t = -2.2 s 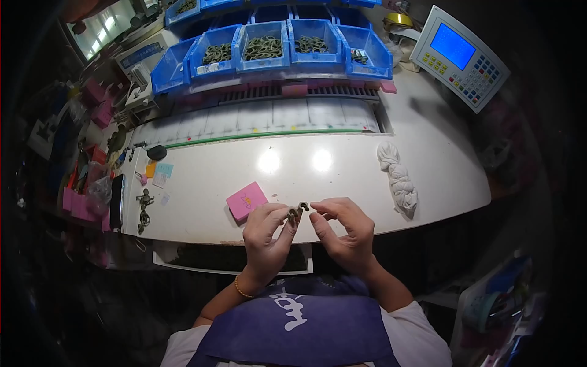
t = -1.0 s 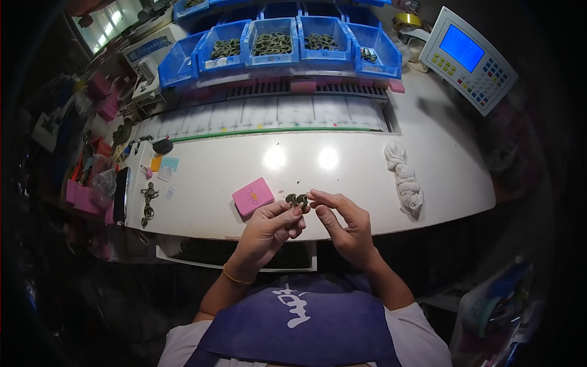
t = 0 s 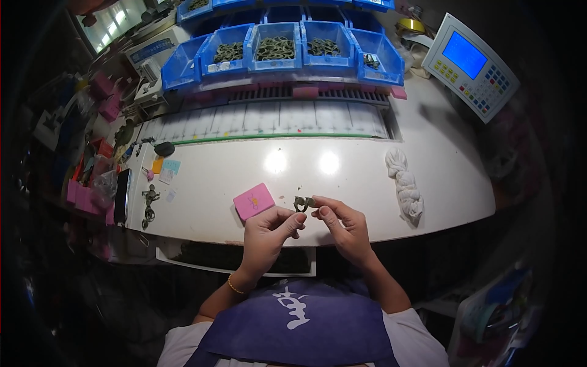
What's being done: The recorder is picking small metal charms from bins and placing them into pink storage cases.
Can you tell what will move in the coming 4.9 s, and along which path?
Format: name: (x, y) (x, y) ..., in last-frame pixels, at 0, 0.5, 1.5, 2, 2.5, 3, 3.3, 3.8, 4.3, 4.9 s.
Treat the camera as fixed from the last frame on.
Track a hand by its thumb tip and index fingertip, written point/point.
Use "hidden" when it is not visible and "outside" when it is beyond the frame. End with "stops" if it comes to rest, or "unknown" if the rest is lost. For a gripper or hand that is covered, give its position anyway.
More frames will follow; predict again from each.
small dark green charm: (303, 204) (303, 190) (311, 176) (279, 129) hidden hidden hidden hidden hidden hidden
pink case with yellow mark: (253, 201) (253, 201) (253, 201) (253, 201) (253, 201) (267, 201) (256, 204) (256, 202) (256, 205) (286, 206)
left hand: (299, 215)/(301, 221) (302, 203)/(296, 202) (303, 190)/(298, 188) (271, 140)/(266, 141) outside/(225, 2) (263, 218)/(252, 193) (255, 216)/(237, 198) (253, 215)/(236, 199) (251, 217)/(235, 204) (277, 221)/(262, 199)
right hand: (321, 212)/(314, 199) (338, 187)/(334, 181) (334, 187)/(330, 180) (334, 191)/(331, 184) (330, 195)/(327, 188) (320, 197)/(318, 188) (430, 146)/(444, 137) (479, 93)/(493, 99) (478, 91)/(494, 101) (319, 214)/(321, 187)

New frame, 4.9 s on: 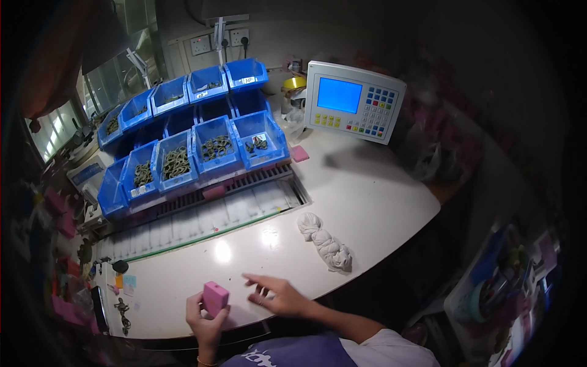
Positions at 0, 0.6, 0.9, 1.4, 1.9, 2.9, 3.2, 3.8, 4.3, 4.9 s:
pink case with yellow mark: (215, 299) (203, 286) (175, 282) (147, 230) (133, 231) (133, 231) (133, 231) (133, 231) (133, 231) hidden
row of pink and tan cases: hidden hidden hidden hidden hidden hidden hidden hidden (264, 235) (186, 261)
pink case with dark writing: (299, 153) (299, 153) (299, 153) (299, 153) (299, 153) hidden hidden (297, 161) (302, 216) (249, 239)
tan case: hidden hidden hidden hidden hidden hidden hidden hidden (280, 224) (224, 249)
left hand: (225, 309)/(206, 295) (240, 291)/(214, 274) (209, 285)/(188, 272) (162, 231)/(149, 230) (201, 262)/(186, 245) (235, 184)/(235, 177) (244, 177)/(245, 175) (280, 180)/(264, 163) (277, 252)/(252, 226) (198, 279)/(177, 257)
right hand: (250, 295)/(246, 273) (249, 290)/(242, 266) (286, 281)/(281, 275) (290, 280)/(284, 276) (296, 264)/(288, 255) (284, 163)/(286, 148) (284, 174)/(285, 152) (303, 176)/(299, 154) (308, 238)/(301, 207) (306, 208)/(307, 188)

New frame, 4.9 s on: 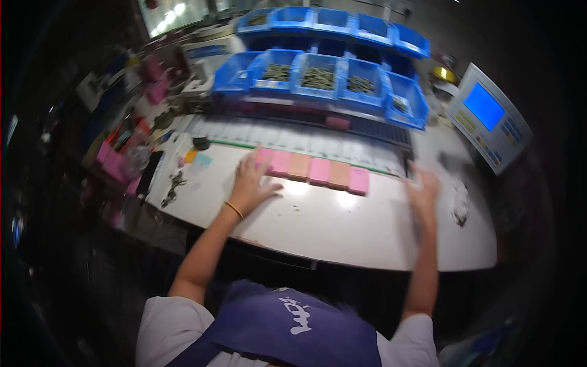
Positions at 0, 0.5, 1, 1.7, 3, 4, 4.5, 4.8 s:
knotted white cloth: (460, 203) (442, 207) (418, 219) (418, 219) (418, 219) (416, 203) (327, 200) (371, 194)
pink case with dark writing: (359, 181) (359, 181) (372, 183) (325, 228) (330, 223) (322, 220) (315, 221) (320, 218)
left hand: (285, 190)/(280, 159) (294, 270)/(290, 268) (294, 281)/(289, 278) (330, 246)/(329, 217) (331, 234)/(335, 212) (324, 248)/(316, 197) (321, 248)/(307, 193) (325, 248)/(308, 191)
right hand: (413, 189)/(424, 173) (437, 221)/(451, 208) (362, 200)/(377, 167) (328, 249)/(340, 216) (336, 231)/(338, 226) (408, 212)/(414, 201) (329, 234)/(324, 211) (375, 216)/(375, 190)

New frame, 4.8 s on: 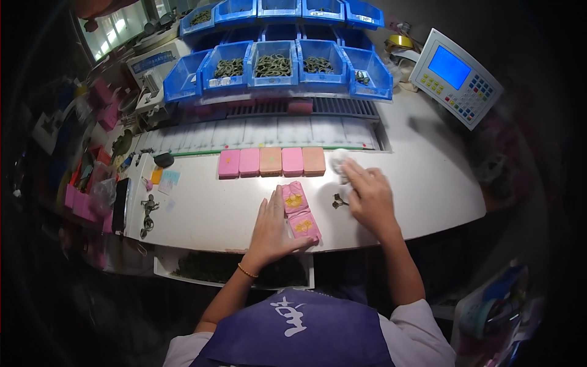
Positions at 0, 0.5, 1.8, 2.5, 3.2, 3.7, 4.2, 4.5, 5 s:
knotted white cloth: (345, 174) (391, 192) stops
pink case with dark writing: (299, 212) (296, 218) (267, 209) stops
two-pronged dark green charm: (339, 201) (339, 201) (310, 211) (307, 222) (305, 236) stops
left hand: (312, 239)/(279, 187) (296, 223)/(295, 214) (312, 222)/(317, 219) (306, 231)/(310, 236) (299, 228)/(298, 237) stops
right hand: (354, 195)/(347, 169) (302, 222)/(300, 207) (316, 231)/(319, 228) (328, 224)/(324, 229) (319, 227)/(317, 219) (316, 233)/(311, 227) stops

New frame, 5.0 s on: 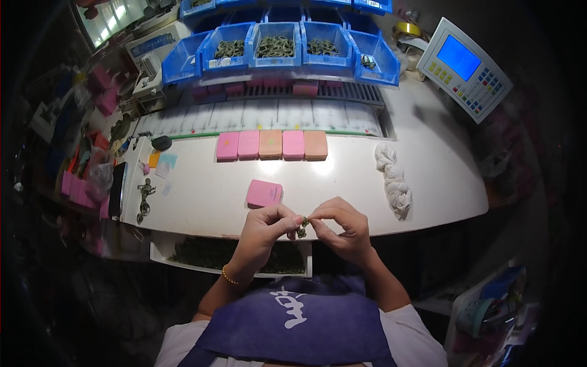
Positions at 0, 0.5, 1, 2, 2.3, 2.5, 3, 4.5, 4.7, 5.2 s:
pink case with dark writing: (264, 195) (264, 195) (273, 198) (306, 194) (271, 163) (250, 118) (175, 118) stops
tan case: (316, 145) (316, 145) (316, 145) (316, 145) (316, 145) (316, 145) (316, 145) (301, 213) (301, 204) (299, 203)
two-pronged dark green charm: (302, 227) (223, 193) (225, 192) stops
left hand: (298, 219)/(296, 226) (221, 189)/(215, 195) (269, 211)/(265, 184) (293, 212)/(277, 195) (270, 175)/(251, 166) (252, 123)/(229, 126) (304, 152)/(282, 119) (310, 223)/(303, 194) (299, 215)/(289, 190) (288, 210)/(286, 187)
right hand: (315, 221)/(313, 217) (321, 207)/(324, 184) (281, 216)/(282, 176) (480, 112)/(494, 117) (359, 215)/(358, 206) (351, 210)/(350, 203) (344, 211)/(346, 201) (309, 204)/(302, 194) (316, 192)/(311, 186) (318, 200)/(321, 189)

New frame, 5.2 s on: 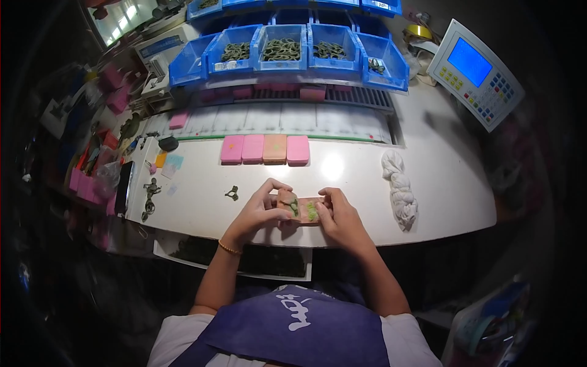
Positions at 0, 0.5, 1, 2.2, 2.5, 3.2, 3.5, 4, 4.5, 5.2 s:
knotted white cloth: (399, 190) (399, 190) (399, 190) (365, 182) (297, 180) (403, 196) stops
tan case: (300, 208) (313, 203) (309, 201) (294, 202) (291, 209) (292, 211) (290, 220) (275, 203) (238, 164) (197, 118)
two-pronged dark green charm: (292, 204) hidden hidden (342, 185) (342, 185) (342, 185) (342, 185) (343, 186) (338, 186) (290, 206)
left hand: (289, 214)/(288, 191) (315, 221)/(310, 196) (312, 222)/(307, 196) (310, 234)/(273, 178) (307, 231)/(272, 179) (300, 222)/(291, 194) (294, 228)/(293, 215) (282, 217)/(278, 188) (242, 113)/(228, 104) (300, 213)/(305, 212)
right hand: (321, 205)/(324, 194) (313, 209)/(319, 203) (316, 206)/(321, 205) (374, 199)/(371, 169) (309, 216)/(295, 194) (306, 222)/(306, 197) (303, 225)/(301, 210) (354, 196)/(356, 189) (350, 195)/(351, 194) (306, 217)/(306, 216)

